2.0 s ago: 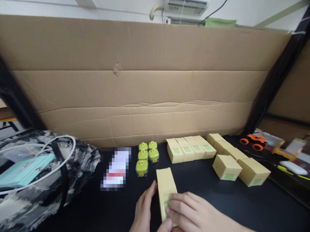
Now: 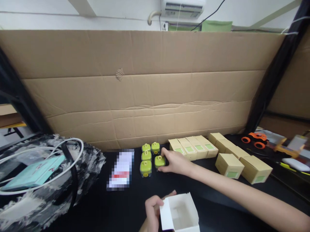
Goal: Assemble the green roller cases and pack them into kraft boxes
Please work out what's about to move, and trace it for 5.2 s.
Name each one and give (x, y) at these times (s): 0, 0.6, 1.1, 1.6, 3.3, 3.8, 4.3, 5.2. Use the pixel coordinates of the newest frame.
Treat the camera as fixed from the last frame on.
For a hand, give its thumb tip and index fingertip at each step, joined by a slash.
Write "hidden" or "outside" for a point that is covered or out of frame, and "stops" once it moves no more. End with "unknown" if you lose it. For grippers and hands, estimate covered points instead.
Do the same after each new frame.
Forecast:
kraft box with green label: (180, 215) (177, 217) (179, 207) (177, 202) (212, 164) (214, 166) stops
kraft box with green label: (177, 148) (177, 148) (177, 148) (177, 148) (177, 148) (177, 159) (177, 192) (178, 206)
green roller case: (160, 162) (181, 207) (179, 208) hidden hidden hidden hidden hidden
left hand: (170, 227)/(159, 208) outside/(161, 205) (163, 214)/(163, 202) (174, 226)/(176, 207) (167, 208)/(166, 197) unknown
right hand: (158, 161)/(158, 155) (188, 226)/(176, 200) (195, 229)/(182, 197) outside/(182, 223) (211, 165)/(205, 156) (183, 170)/(179, 159) (191, 230)/(183, 213) (199, 229)/(186, 206)

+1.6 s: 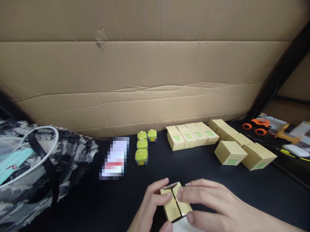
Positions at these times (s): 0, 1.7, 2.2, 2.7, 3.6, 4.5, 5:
kraft box with green label: (175, 204) (215, 154) (218, 156) stops
kraft box with green label: (176, 138) (176, 138) (175, 149) (175, 192) (177, 212) (172, 217) (183, 225)
left hand: (171, 222)/(173, 201) (163, 200)/(162, 188) unknown
right hand: outside/(181, 222) (211, 154)/(205, 145) (180, 158)/(176, 147) (189, 224)/(180, 206) (199, 226)/(185, 203) (190, 212)/(183, 197) (142, 169)/(140, 154)

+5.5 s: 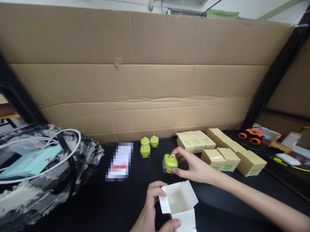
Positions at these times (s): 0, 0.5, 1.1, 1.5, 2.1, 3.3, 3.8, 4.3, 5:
kraft box with green label: (179, 205) (182, 204) (181, 200) (180, 196) (180, 197) (199, 161) stops
kraft box with green label: (186, 142) (186, 142) (186, 142) (186, 142) (186, 142) hidden (166, 147) stops
kraft box with green label: (196, 141) (196, 141) (196, 141) (196, 141) (196, 141) hidden (178, 146) (176, 143) (176, 143)
kraft box with green label: (205, 140) (205, 140) (205, 140) (205, 140) (205, 140) hidden (187, 149) (185, 146) (186, 200)
green roller case: (170, 164) (180, 195) hidden hidden hidden hidden hidden hidden hidden
left hand: (174, 221)/(164, 198) (175, 219)/(163, 187) (167, 201)/(170, 188) (176, 221)/(171, 193) (175, 219)/(171, 188) (160, 190)/(162, 185) (169, 207)/(164, 186) (158, 184)/(166, 183) (152, 182)/(159, 180)
right hand: (176, 171)/(172, 161) (190, 212)/(181, 198) outside/(178, 186) (188, 188)/(180, 183) (182, 213)/(178, 193) unknown

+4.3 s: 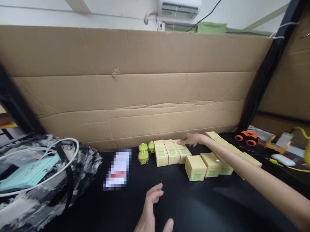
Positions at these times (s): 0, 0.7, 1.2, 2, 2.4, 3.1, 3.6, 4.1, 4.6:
kraft box with green label: (183, 151) (183, 203) (178, 205) (180, 213) (178, 212) (174, 212) (178, 207) (178, 204) (179, 208)
green roller case: (143, 157) (143, 157) (143, 157) (143, 157) (144, 157) (180, 201) (177, 204) hidden hidden
left hand: (156, 191)/(165, 189) (150, 189)/(157, 187) (169, 230)/(165, 215) outside/(162, 217) outside/(160, 215) (173, 228)/(164, 210) outside/(166, 194) (175, 230)/(168, 191) outside/(166, 191)
right hand: (180, 143)/(180, 142) (187, 193)/(183, 187) outside/(188, 214) (162, 167)/(160, 158) (142, 157)/(141, 151) (186, 218)/(173, 190) (190, 224)/(176, 188) (185, 199)/(177, 187) (179, 195)/(173, 192)

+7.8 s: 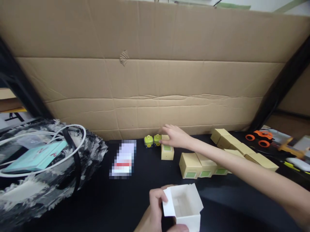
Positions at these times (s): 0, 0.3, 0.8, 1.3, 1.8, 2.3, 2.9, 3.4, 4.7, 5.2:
kraft box with green label: (167, 150) (167, 150) (167, 150) (167, 150) (167, 150) (167, 150) (167, 150) (166, 146) (183, 209) (182, 205)
kraft box with green label: (183, 206) (184, 209) (179, 210) (185, 203) (184, 202) (185, 204) (171, 171) (175, 164) stops
green roller case: (157, 140) (157, 140) (187, 195) (183, 199) hidden hidden hidden hidden hidden hidden
left hand: (184, 228)/(164, 205) (181, 227)/(165, 204) (181, 220)/(164, 202) (180, 227)/(165, 192) (182, 227)/(183, 191) (178, 227)/(177, 194) (175, 216)/(170, 199) (173, 217)/(174, 197) (172, 218)/(171, 227) unknown
right hand: (160, 140)/(159, 135) (152, 136)/(151, 131) (191, 211)/(182, 188) (194, 209)/(184, 184) outside/(185, 204) (187, 188)/(180, 184) (171, 177)/(171, 167) (171, 138)/(171, 136) outside/(210, 227) (171, 155)/(172, 153)

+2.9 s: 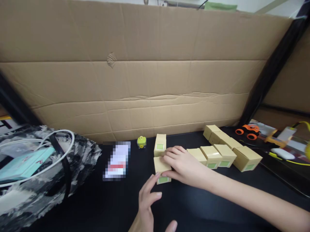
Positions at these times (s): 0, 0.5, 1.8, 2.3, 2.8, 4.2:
kraft box with green label: (160, 144) (159, 146) (172, 205) (172, 201) (172, 199) (175, 196)
kraft box with green label: (163, 169) (168, 163) stops
left hand: (166, 212)/(160, 196) (165, 214)/(165, 194) (163, 215)/(162, 223) unknown
right hand: (162, 175)/(163, 165) (164, 138)/(164, 135) (192, 226)/(197, 219) (161, 154)/(162, 152) (138, 148)/(136, 142) (189, 225)/(174, 190)

